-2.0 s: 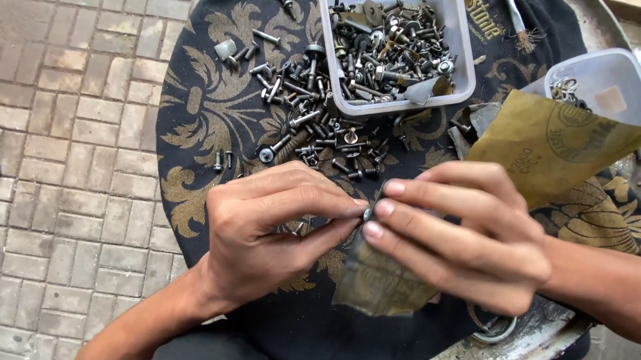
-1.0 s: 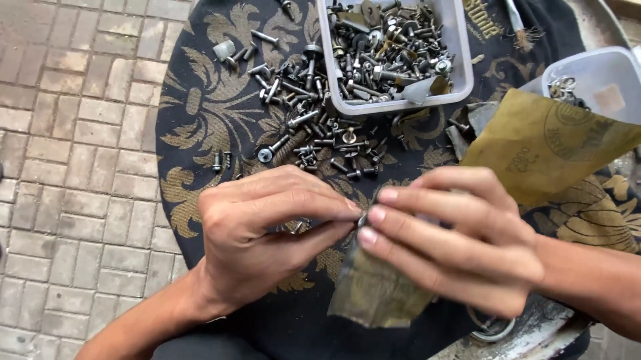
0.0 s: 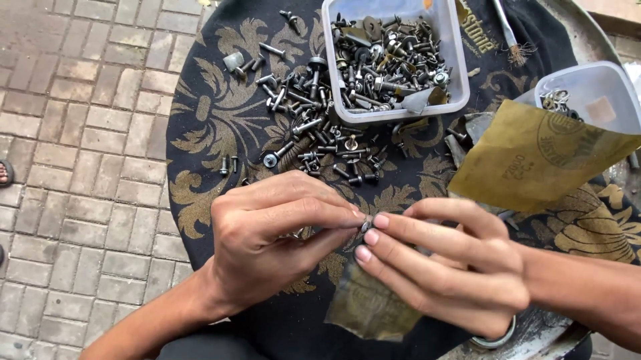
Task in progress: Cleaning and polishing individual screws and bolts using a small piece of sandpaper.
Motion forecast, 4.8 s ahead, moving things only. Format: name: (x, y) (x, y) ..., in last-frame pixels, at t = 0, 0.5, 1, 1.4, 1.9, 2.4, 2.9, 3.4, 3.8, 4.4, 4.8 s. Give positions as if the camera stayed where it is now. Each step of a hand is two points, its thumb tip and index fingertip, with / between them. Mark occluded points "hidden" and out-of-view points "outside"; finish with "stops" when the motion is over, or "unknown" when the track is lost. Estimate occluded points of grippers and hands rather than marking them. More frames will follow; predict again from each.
small worn piece of sandpaper: (373, 298) (375, 282) (375, 282) (376, 281) (371, 298) (416, 271) (404, 266) (394, 251) (401, 252) (383, 269) (389, 291)
small silver round-head screw: (367, 223) (363, 219) (363, 222) (364, 222) (363, 224) (360, 217) (359, 214) (361, 194) (367, 195) (367, 208) (372, 220)
left hand: (365, 220)/(361, 221) (361, 220)/(358, 218) (363, 223)/(357, 221) (362, 225)/(359, 222) (359, 226)/(357, 222) (354, 207)/(356, 204) (364, 213)/(360, 207) (359, 200)/(364, 183) (365, 204)/(360, 199) (363, 218)/(361, 212) (367, 224)/(368, 222)
right hand: (382, 254)/(361, 254) (378, 252)/(361, 241) (382, 252)/(363, 243) (377, 247)/(366, 239) (374, 258)/(357, 255) (407, 229)/(395, 217) (400, 231)/(389, 220) (400, 214)/(380, 206) (400, 216)/(383, 208) (389, 251)/(371, 226) (388, 250)/(372, 246)

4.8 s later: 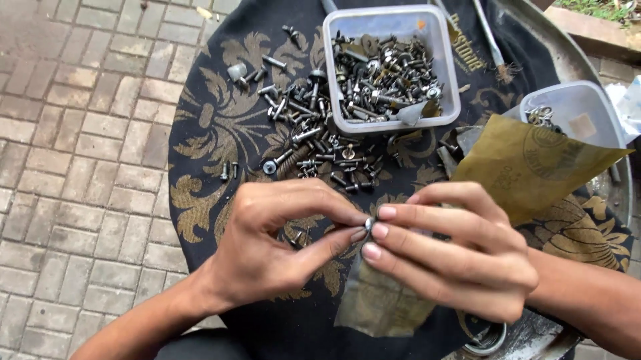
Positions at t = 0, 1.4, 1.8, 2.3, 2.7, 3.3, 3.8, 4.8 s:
small worn piece of sandpaper: (383, 293) (400, 281) (398, 287) (387, 305) (383, 307) (391, 288) (386, 303) (394, 294)
right hand: (383, 254)/(368, 249) (391, 250)/(377, 232) (373, 257)/(375, 238) (374, 272)/(367, 259) (376, 263)/(369, 251) (385, 257)/(373, 243) (377, 270)/(370, 258) (396, 259)/(374, 242)

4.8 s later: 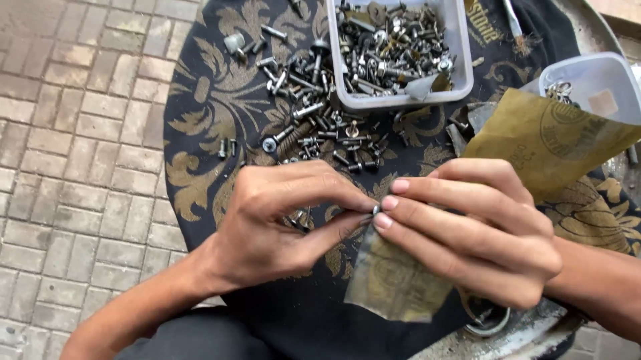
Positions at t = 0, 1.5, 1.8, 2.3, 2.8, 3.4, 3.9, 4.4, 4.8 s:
small worn piece of sandpaper: (398, 274) (397, 287) (383, 291) (396, 270) (380, 296) (379, 286) (390, 266) (387, 271) (413, 239)
right hand: (400, 238)/(378, 220) (394, 261)/(384, 230) (390, 267)/(377, 245) (402, 247)/(381, 218) (394, 267)/(367, 252) (382, 256)/(372, 243) (397, 256)/(382, 225) (391, 256)/(381, 230) (419, 233)/(396, 182)

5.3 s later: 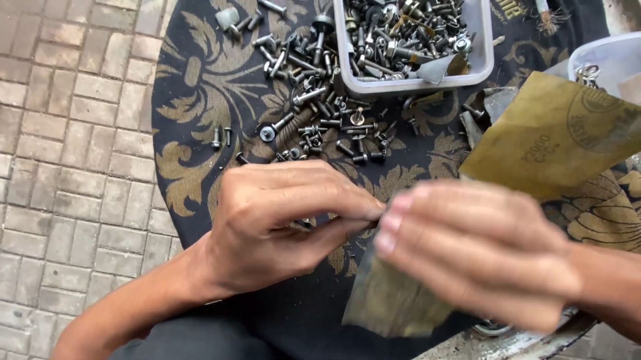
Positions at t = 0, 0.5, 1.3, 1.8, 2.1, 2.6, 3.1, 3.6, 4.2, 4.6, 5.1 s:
small worn piece of sandpaper: (395, 288) (449, 234) (457, 145) (439, 211) (444, 223) (423, 195) (425, 197) (453, 136) (460, 151) (437, 153) (451, 149)
small silver round-head screw: (381, 217) (393, 201) (396, 118) (387, 145) (381, 166) (364, 185) (368, 192) (372, 191) (376, 197) (371, 199) (373, 205)
left hand: (377, 221)/(377, 215) (381, 196)/(394, 188) (391, 127)/(397, 118) (401, 176)/(406, 166) (377, 180)/(377, 162) (362, 194)/(361, 185) (368, 198)/(364, 193) (371, 205)/(375, 197) (375, 211)/(374, 210) (369, 215)/(365, 211) (371, 216)/(369, 209)
right hand: (381, 252)/(382, 238) (449, 223)/(435, 153) (442, 149)/(435, 99) (436, 215)/(418, 163) (412, 214)/(424, 171) (387, 197)/(395, 153) (399, 199)/(389, 171) (396, 215)/(399, 192) (400, 224)/(383, 203) (375, 217)/(379, 199) (391, 225)/(383, 208)

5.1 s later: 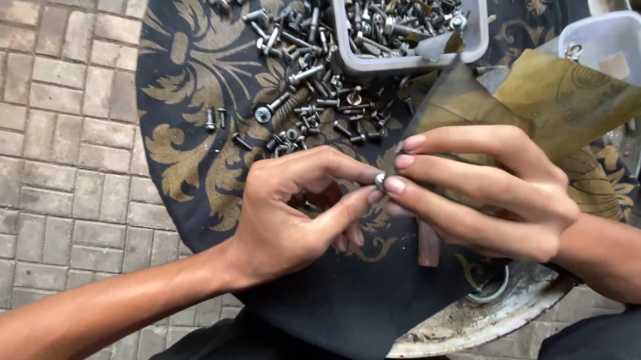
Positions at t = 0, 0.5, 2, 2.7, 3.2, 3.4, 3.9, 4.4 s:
small worn piece of sandpaper: (461, 122) (459, 114) (432, 142) (429, 146) (439, 91) (440, 99) (452, 89) (453, 90)
small silver round-head screw: (381, 181) (380, 176) (373, 183) (371, 180) (375, 170) (357, 149) hidden hidden
small silver round-head screw: hidden hidden hidden hidden hidden hidden (365, 140) (377, 144)
left hand: (379, 192)/(377, 186) (381, 188)/(379, 180) (371, 192)/(366, 187) (373, 186)/(364, 182) (372, 179)/(370, 165) (350, 143)/(356, 145) (342, 152)/(354, 129) (374, 141)/(372, 132)
right hand: (400, 200)/(392, 183) (405, 190)/(390, 174) (382, 228)/(371, 204) (399, 242)/(371, 202) (422, 131)/(419, 119) (433, 133)/(428, 117) (420, 110)/(413, 105) (429, 113)/(411, 111)

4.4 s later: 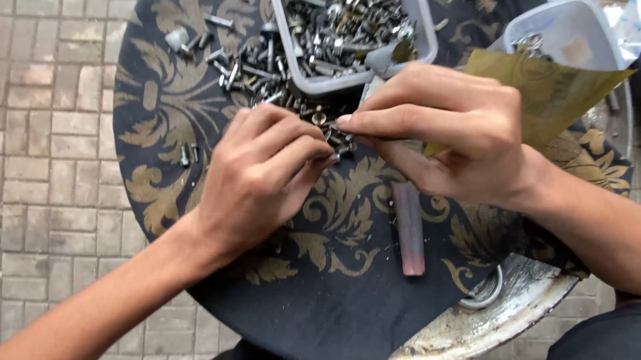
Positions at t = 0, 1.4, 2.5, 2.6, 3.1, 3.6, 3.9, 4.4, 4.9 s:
small worn piece of sandpaper: (379, 100) (379, 96) (354, 149) (359, 142) (351, 165) (350, 155) (347, 147) (342, 159) (339, 157)
small silver round-head screw: (334, 158) (316, 184) (316, 193) (315, 190) (316, 190) (316, 192) (322, 194) (333, 194) (331, 195)
left hand: (332, 156)/(326, 147) (312, 188)/(318, 180) (312, 195)/(319, 193) (313, 192)/(318, 191) (309, 191)/(319, 192) (313, 192)/(320, 191) (316, 196)/(321, 196) (331, 194)/(330, 201) (330, 195)/(328, 206)
right hand: (362, 125)/(344, 125) (361, 178)/(337, 163) (353, 268)/(318, 208) (344, 234)/(317, 199) (329, 225)/(311, 218) (324, 218)/(311, 208) (329, 221)/(323, 206) (339, 228)/(336, 217) (339, 229)/(336, 214)

